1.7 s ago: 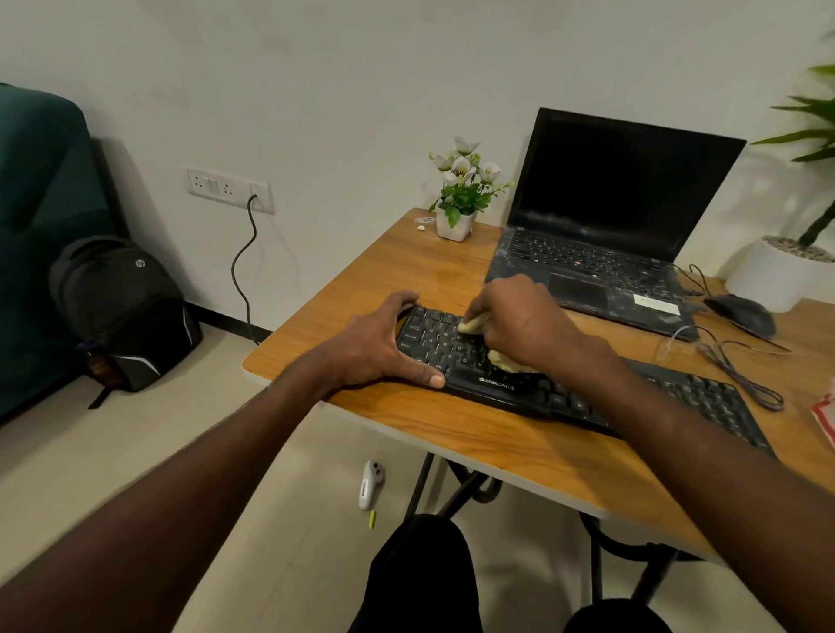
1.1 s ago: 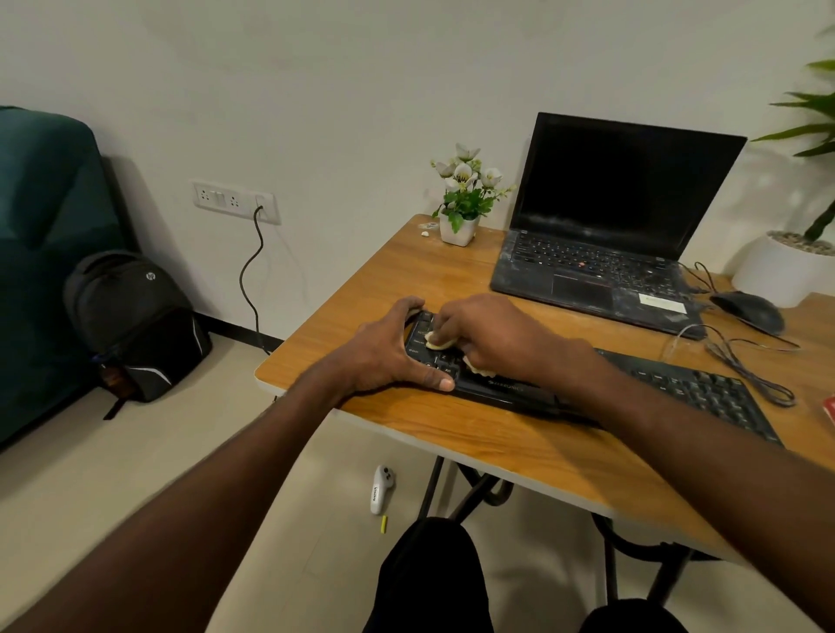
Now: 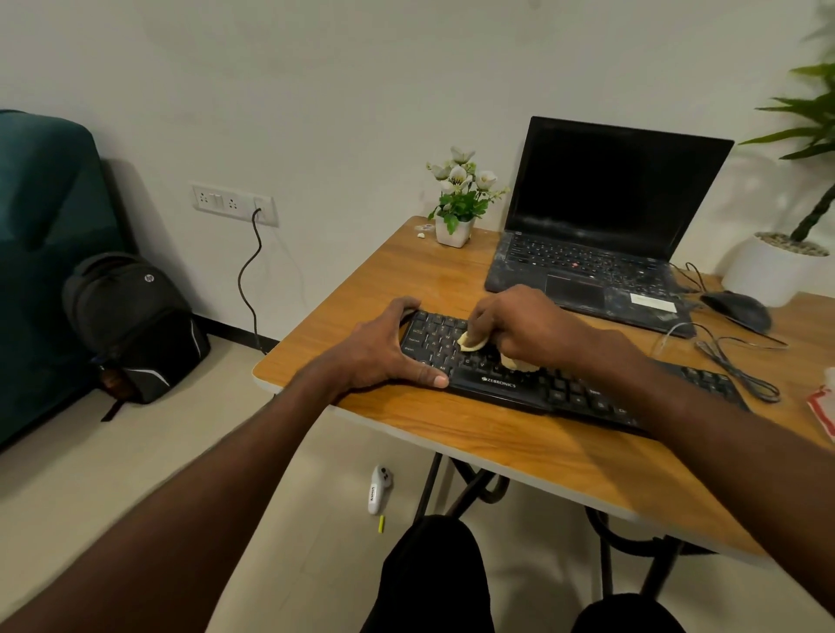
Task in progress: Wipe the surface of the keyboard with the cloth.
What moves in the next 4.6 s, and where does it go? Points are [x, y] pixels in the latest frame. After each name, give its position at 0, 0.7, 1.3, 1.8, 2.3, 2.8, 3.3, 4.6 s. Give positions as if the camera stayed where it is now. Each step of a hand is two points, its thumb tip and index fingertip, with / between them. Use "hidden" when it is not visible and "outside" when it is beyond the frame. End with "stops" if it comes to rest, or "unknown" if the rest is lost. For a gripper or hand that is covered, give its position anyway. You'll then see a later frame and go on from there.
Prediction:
pale yellow cloth: [491, 351] [473, 333] [493, 335] [478, 344] [516, 359] [495, 339] [508, 344] [523, 360]
left hand: [448, 383]/[423, 304] [448, 378]/[423, 300] [448, 383]/[424, 307] [449, 383]/[423, 306] [448, 383]/[423, 307] [441, 303]/[422, 289] [461, 321]/[460, 314] [469, 320]/[465, 328]
right hand: [492, 340]/[464, 341] [479, 345]/[466, 332] [506, 332]/[479, 319] [497, 352]/[469, 345] [525, 353]/[500, 359] [509, 342]/[481, 329] [520, 345]/[494, 333] [540, 377]/[507, 351]

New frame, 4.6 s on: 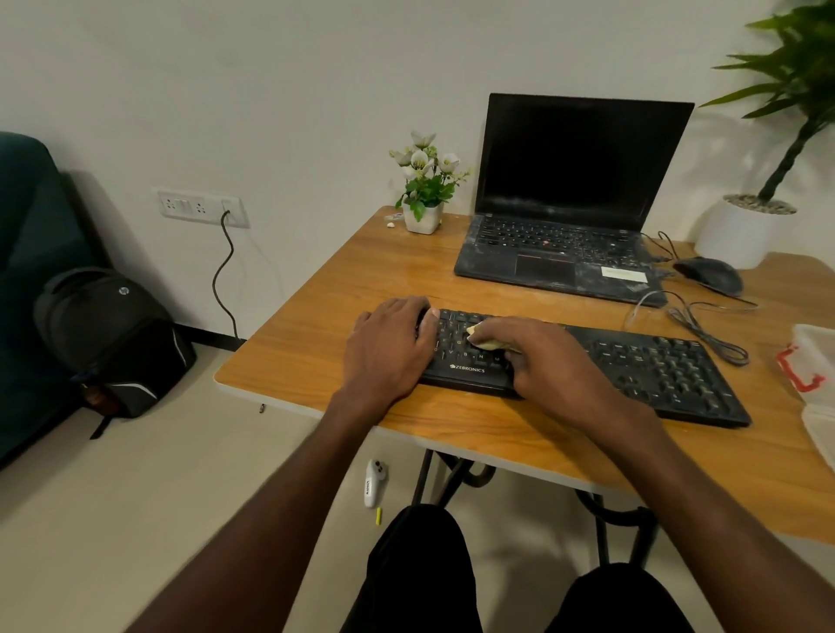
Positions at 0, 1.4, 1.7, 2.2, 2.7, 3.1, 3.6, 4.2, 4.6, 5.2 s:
pale yellow cloth: [488, 342] [502, 326] [499, 323] [514, 339] [496, 336] [500, 334] [526, 343] [510, 343] [511, 345] [520, 327]
left hand: [431, 307]/[431, 315] [431, 307]/[431, 319] [432, 307]/[432, 319] [433, 307]/[433, 317] [433, 311]/[433, 314] [436, 310]/[435, 314] [433, 310]/[433, 316] [434, 309]/[435, 314] [434, 309]/[435, 316] [483, 326]/[477, 316]
right hand: [506, 358]/[471, 334] [524, 336]/[504, 322] [516, 342]/[487, 327] [524, 335]/[507, 333] [513, 344]/[494, 336] [514, 343]/[498, 336] [526, 332]/[514, 336] [524, 342]/[504, 344] [533, 343]/[513, 349] [529, 332]/[505, 315]

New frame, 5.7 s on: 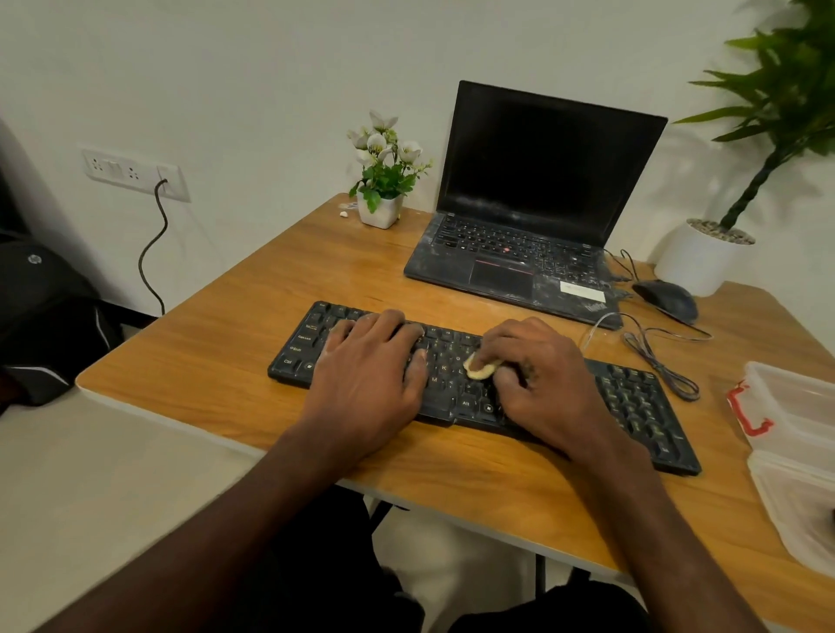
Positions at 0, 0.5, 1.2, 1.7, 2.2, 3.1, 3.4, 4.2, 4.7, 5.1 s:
pale yellow cloth: [480, 369] [485, 378] [494, 373] [512, 374] [501, 367] [498, 363] [508, 384] [578, 398] [533, 387] [567, 370]
right hand: [505, 366]/[481, 368] [508, 364]/[486, 366] [513, 364]/[491, 368] [530, 355]/[508, 368] [521, 356]/[498, 360] [522, 357]/[496, 360] [525, 383]/[496, 380] [561, 376]/[529, 383] [544, 383]/[517, 390] [560, 371]/[538, 349]

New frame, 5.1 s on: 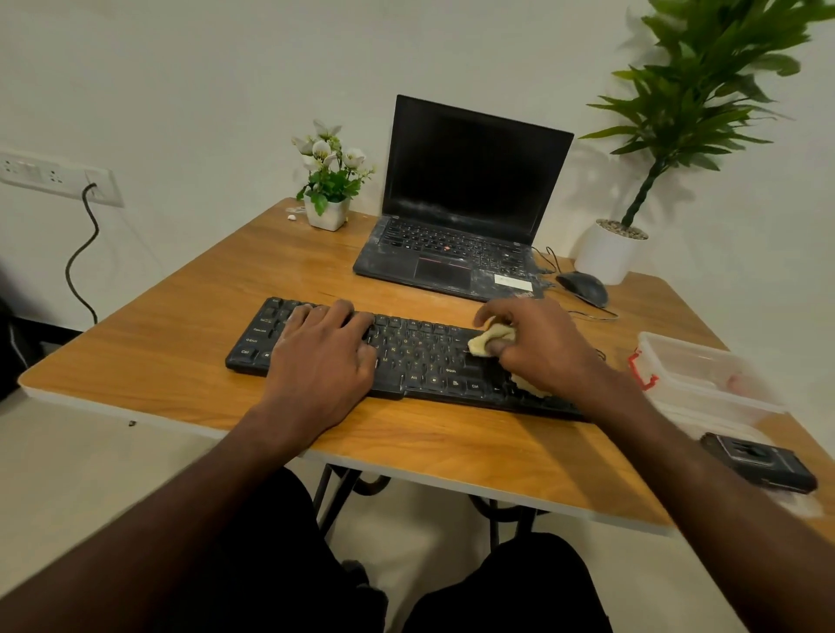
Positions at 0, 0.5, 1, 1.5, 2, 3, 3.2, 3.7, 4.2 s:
pale yellow cloth: [497, 343] [491, 352] [501, 350] [477, 360] [481, 367] [537, 373] [533, 374] [524, 389] [577, 391]
left hand: [361, 342]/[361, 328] [402, 345]/[409, 322] [434, 375]/[436, 354] [424, 374]/[425, 353] [426, 373]/[427, 351] [466, 381]/[432, 349] stops
right hand: [491, 345]/[472, 327] [503, 367]/[486, 349] [516, 360]/[498, 331] [498, 374]/[475, 355] [506, 378]/[481, 366] [546, 375]/[527, 367] [531, 379]/[514, 376] [514, 384]/[496, 380] [563, 382]/[542, 371]

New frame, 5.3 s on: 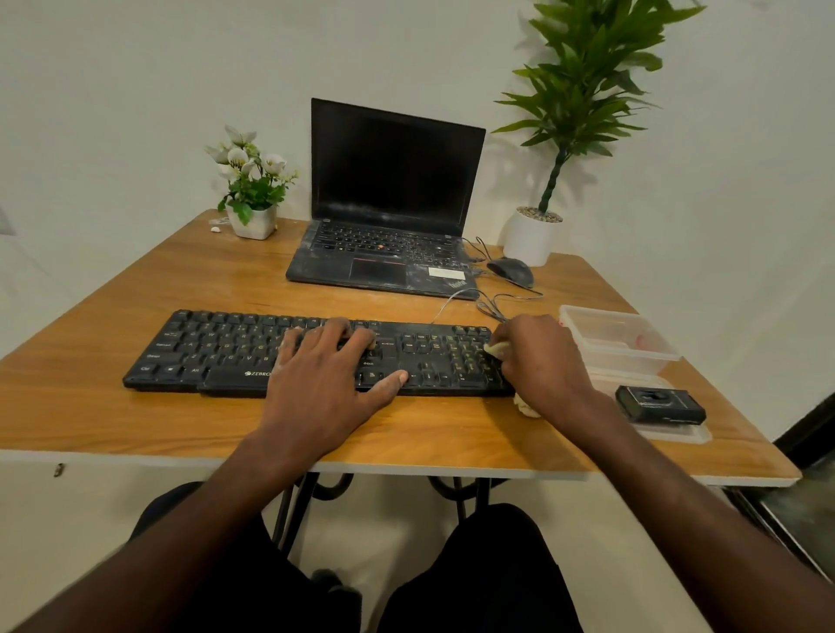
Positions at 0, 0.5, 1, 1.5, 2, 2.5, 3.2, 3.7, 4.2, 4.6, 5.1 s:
pale yellow cloth: [509, 371] [520, 380] [524, 378] [510, 371] [447, 346] [445, 350] [458, 367] [314, 370] [176, 335] [200, 338] [187, 346]
left hand: [401, 370]/[369, 343] [401, 371]/[369, 345] [401, 372]/[368, 344] [400, 371]/[368, 343] [402, 375]/[367, 349] [404, 375]/[366, 352] [390, 355]/[361, 347] [184, 393]/[184, 307] [189, 394]/[183, 307] [190, 376]/[182, 303] [188, 379]/[183, 306]
right hand: [500, 355]/[490, 335] [503, 355]/[486, 343] [512, 361]/[494, 353] [519, 374]/[492, 368] [449, 347]/[431, 342] [451, 350]/[437, 338] [446, 323]/[446, 304] [294, 337]/[286, 312] [161, 329]/[142, 314] [194, 343]/[166, 342] [171, 349]/[136, 345]

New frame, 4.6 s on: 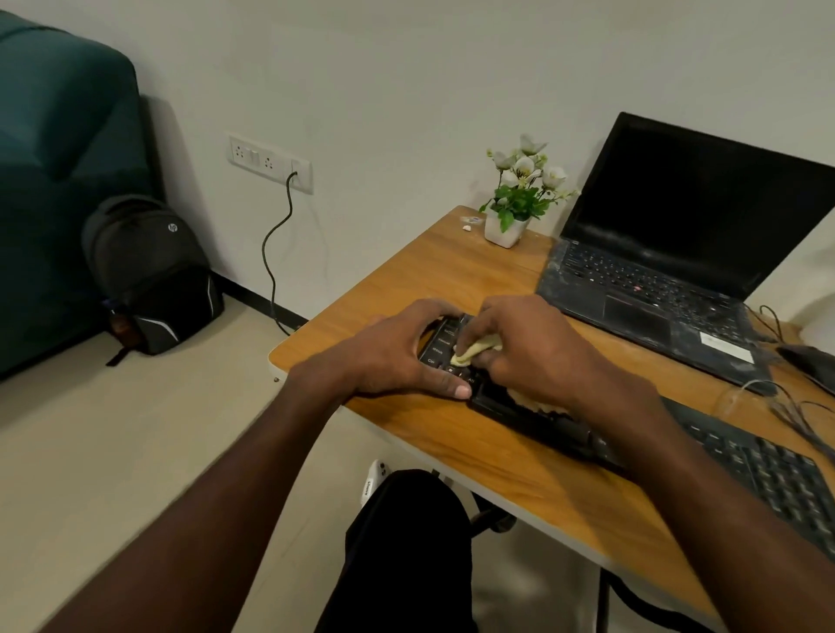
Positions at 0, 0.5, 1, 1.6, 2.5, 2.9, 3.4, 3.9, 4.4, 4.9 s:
pale yellow cloth: [480, 352] [472, 359] [475, 375] [523, 395] [505, 399] [544, 413] [529, 396] [549, 403] [582, 419] [538, 412]
left hand: [472, 391]/[465, 309] [469, 392]/[463, 311] [461, 403]/[465, 316] [472, 388]/[472, 309] [476, 381]/[484, 318] [469, 382]/[482, 321] [469, 381]/[479, 320] [470, 381]/[475, 330] [472, 381]/[470, 332] [523, 410]/[521, 334]
right hand: [473, 354]/[451, 345] [457, 355]/[433, 343] [491, 378]/[454, 371] [508, 363]/[485, 347] [496, 390]/[485, 388] [540, 411]/[523, 402] [535, 397]/[517, 368] [544, 390]/[523, 366] [581, 416]/[556, 396] [527, 365]/[507, 349]

